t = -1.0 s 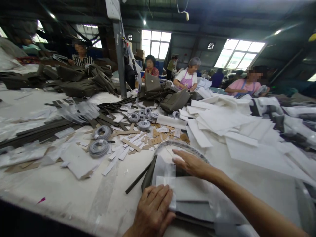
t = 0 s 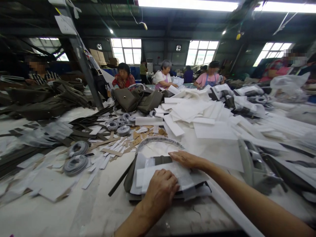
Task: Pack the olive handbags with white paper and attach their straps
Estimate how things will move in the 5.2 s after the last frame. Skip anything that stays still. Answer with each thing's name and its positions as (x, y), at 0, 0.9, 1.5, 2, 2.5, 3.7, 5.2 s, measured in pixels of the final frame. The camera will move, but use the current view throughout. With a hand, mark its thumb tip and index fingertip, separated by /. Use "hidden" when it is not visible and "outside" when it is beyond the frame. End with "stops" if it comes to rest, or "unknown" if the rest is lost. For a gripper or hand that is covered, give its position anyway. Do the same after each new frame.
strip of clear tape: (188, 186) (190, 193) (195, 191) (196, 206) (202, 209) hidden hidden
left hand: (177, 185)/(177, 184) (169, 179)/(179, 164) (179, 180)/(185, 184) (194, 198)/(194, 200) (190, 205)/(192, 202) (200, 201)/(190, 181) (192, 196)/(190, 181)
right hand: (170, 155)/(168, 155) (187, 173)/(188, 175) (201, 183)/(197, 187) (204, 203)/(203, 213) unknown

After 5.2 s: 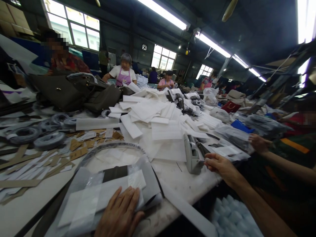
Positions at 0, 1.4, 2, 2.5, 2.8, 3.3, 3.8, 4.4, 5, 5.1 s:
olive handbag wrapped in white paper: (105, 196) (105, 194) (104, 196) (103, 198) (104, 197) (103, 197) (106, 197) (107, 198) (115, 198) (114, 197)
strip of clear tape: hidden hidden hidden hidden hidden hidden (202, 167) (131, 179) (134, 180) (133, 177)
right hand: (204, 161)/(206, 157) (203, 169)/(203, 171) (199, 195)/(205, 205) (202, 190)/(203, 195) (220, 176)/(224, 175) (197, 150)/(198, 153) (204, 171)/(205, 173) (138, 185)/(141, 185) (134, 179)/(129, 164) (134, 169)/(128, 158)

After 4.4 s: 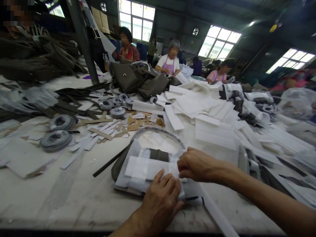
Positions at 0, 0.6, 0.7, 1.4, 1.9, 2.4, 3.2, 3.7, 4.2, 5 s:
olive handbag wrapped in white paper: (152, 171) (155, 174) (155, 172) (150, 172) (153, 176) (148, 185) (143, 166) (139, 160) (139, 158) (130, 165)
brown and white hang tag with string: hidden hidden hidden hidden hidden hidden hidden (159, 123) (163, 112) (131, 115)
left hand: (184, 202)/(182, 183) (184, 202)/(179, 182) (184, 202)/(180, 182) (183, 203)/(179, 182) (153, 173)/(150, 155) (137, 168)/(138, 156) (130, 147)/(133, 144) (131, 147)/(135, 143) (129, 148)/(133, 145) (131, 138)/(133, 129)
right hand: (180, 175)/(183, 176) (172, 166)/(168, 151) (173, 157)/(168, 145) (167, 145)/(166, 145) (158, 158)/(158, 150) (157, 163)/(156, 156) (155, 144)/(158, 142) (160, 126)/(160, 123) (160, 112)/(162, 117) (128, 110)/(134, 118)

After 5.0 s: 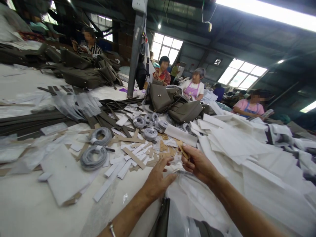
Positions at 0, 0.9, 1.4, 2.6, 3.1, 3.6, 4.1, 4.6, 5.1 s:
olive handbag wrapped in white paper: (185, 225) (185, 225) (185, 225) (185, 225) (185, 225) (185, 225) (185, 225) (185, 225) outside
brown and white hang tag with string: (183, 151) (186, 190) (173, 180) (176, 198) (186, 195) (188, 197) (184, 192) (186, 217) (200, 224)
left hand: (174, 177)/(174, 163) (172, 167)/(171, 171) (170, 170)/(173, 171) (177, 174)/(175, 176) (175, 172)/(175, 172) (177, 185)/(177, 175) (178, 181)/(177, 167) (191, 195)/(195, 203) (164, 176)/(169, 179)
right hand: (182, 145)/(183, 153) (188, 154)/(189, 171) (171, 174)/(170, 168) (182, 172)/(186, 176) (187, 168)/(187, 175) (190, 170)/(190, 177) (181, 178)/(182, 184) (195, 168)/(191, 171) (178, 196)/(177, 195)

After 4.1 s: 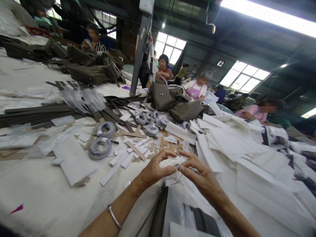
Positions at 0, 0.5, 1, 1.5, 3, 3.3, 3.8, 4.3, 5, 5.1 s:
olive handbag wrapped in white paper: (188, 219) (188, 219) (185, 224) (184, 224) (184, 224) (186, 224) (184, 223) (184, 225) (185, 226) (184, 228)
brown and white hang tag with string: (182, 179) (183, 198) (194, 209) (190, 198) (174, 183) (177, 183) (175, 185) (175, 184) (172, 187) (170, 188)
left hand: (176, 170)/(176, 159) (188, 181)/(191, 190) (164, 168)/(168, 171) (166, 172)/(170, 173) (166, 168)/(165, 171) (167, 168)/(165, 172) (168, 167)/(165, 171) (167, 168)/(164, 171) (166, 173)/(166, 175) (166, 173)/(166, 174)
right hand: (180, 167)/(180, 172) (192, 158)/(189, 162) (176, 185)/(174, 186) (171, 177)/(179, 186) (174, 191)/(174, 185) (181, 190)/(181, 191) (174, 186)/(169, 179) (175, 186)/(174, 181) (173, 193)/(172, 186) (172, 193)/(171, 185)

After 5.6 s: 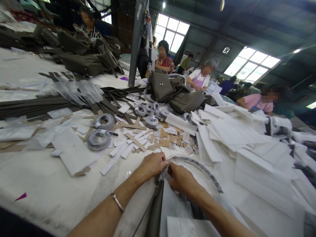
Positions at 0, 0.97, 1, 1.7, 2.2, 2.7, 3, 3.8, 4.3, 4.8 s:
brown and white hang tag with string: (168, 175) (173, 173) (173, 173) (163, 168) (164, 172) (168, 166) (167, 167) (166, 159) (166, 157) (169, 157)
left hand: (166, 163)/(165, 164) (159, 166)/(164, 166) (158, 167)/(163, 167) (166, 156)/(163, 155) (170, 155)/(168, 154) (168, 157)/(164, 154) (168, 161)/(163, 161) (165, 150)/(163, 154) (169, 156)/(165, 158) (171, 155)/(167, 159)
right hand: (171, 180)/(170, 176) (177, 177)/(176, 178) (178, 177)/(177, 178) (161, 165)/(163, 170) (162, 171)/(165, 165) (168, 161)/(170, 163) (169, 160)/(170, 163) (166, 161)/(167, 163) (169, 159)/(170, 160) (168, 159)/(171, 164)

